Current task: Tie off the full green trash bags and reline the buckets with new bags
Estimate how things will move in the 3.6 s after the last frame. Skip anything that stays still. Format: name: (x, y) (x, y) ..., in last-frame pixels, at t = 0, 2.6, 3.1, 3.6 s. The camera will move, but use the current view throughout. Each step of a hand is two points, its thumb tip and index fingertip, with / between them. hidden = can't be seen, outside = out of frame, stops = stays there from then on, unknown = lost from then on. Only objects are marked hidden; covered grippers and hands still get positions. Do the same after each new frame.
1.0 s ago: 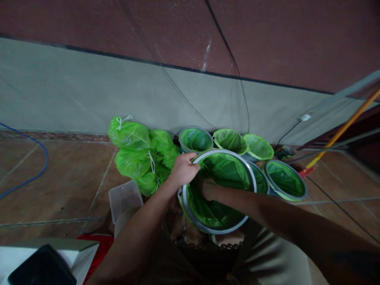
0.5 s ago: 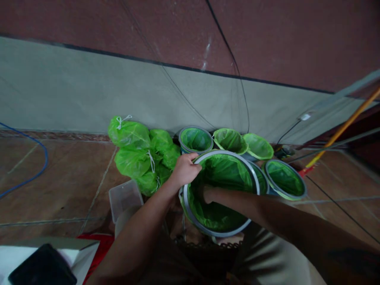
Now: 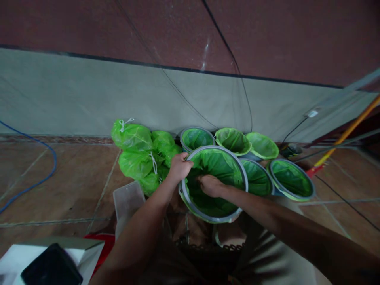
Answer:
grey-rimmed bucket with green liner: (214, 185) (207, 179) stops
left hand: (190, 164)/(190, 166) (186, 177)/(185, 175) (188, 175)/(183, 174) (188, 177)/(186, 176)

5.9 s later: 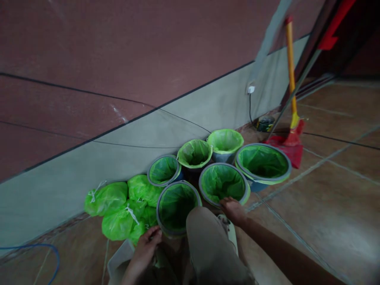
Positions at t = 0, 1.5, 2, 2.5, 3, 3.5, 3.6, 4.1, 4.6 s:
right hand: (223, 206)/(223, 208) (180, 176)/(184, 178) (179, 173)/(183, 177) (191, 187)/(192, 183) (193, 193)/(195, 189) (193, 190)/(193, 187) stops

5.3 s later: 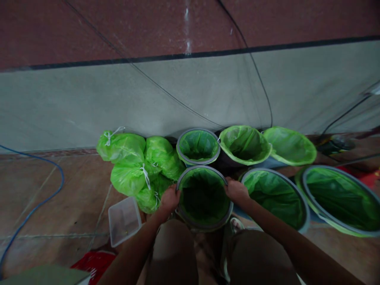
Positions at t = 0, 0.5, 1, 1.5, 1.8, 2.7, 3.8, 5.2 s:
left hand: (179, 190)/(178, 187) (184, 174)/(181, 167) (192, 170)/(191, 165) (190, 174)/(189, 172) (199, 181)/(197, 167) (190, 183)/(185, 173) (188, 171)/(188, 170) (192, 177)/(185, 170)
right hand: (226, 186)/(227, 184) (213, 173)/(215, 170) (211, 176)/(212, 168) (213, 178)/(214, 177) (218, 189)/(223, 177) (206, 177)/(205, 174) (200, 171)/(203, 167) (205, 173)/(210, 168)

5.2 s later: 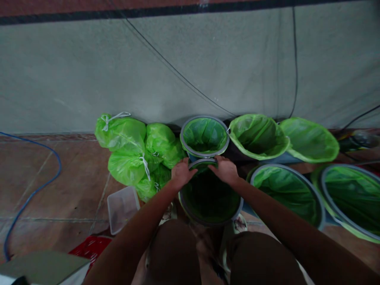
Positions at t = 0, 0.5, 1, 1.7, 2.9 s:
grey-rimmed bucket with green liner: (210, 193) (202, 196) (202, 196) (203, 196) (205, 198)
left hand: (196, 170)/(188, 162) (190, 170)/(192, 163) (187, 170)/(187, 167) (187, 174)/(186, 164) (182, 183)/(175, 174)
right hand: (211, 166)/(216, 160) (220, 183)/(227, 180) (201, 167)/(206, 165) (207, 169)/(208, 163) (217, 178)/(222, 167)

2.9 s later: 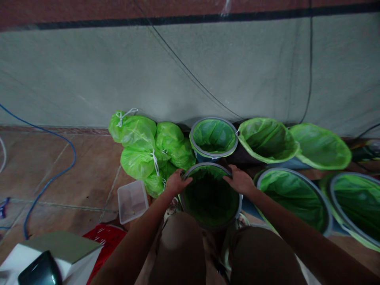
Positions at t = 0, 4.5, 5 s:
grey-rimmed bucket with green liner: (210, 196) (223, 193) (223, 193)
black smartphone: (40, 271) (40, 271) (53, 278)
left hand: (190, 180)/(182, 171) outside outside

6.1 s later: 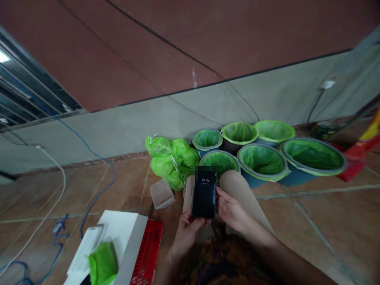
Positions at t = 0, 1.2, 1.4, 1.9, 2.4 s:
black smartphone: (204, 193) (212, 196) stops
left hand: (206, 219)/(206, 213) (201, 200)/(215, 198) stops

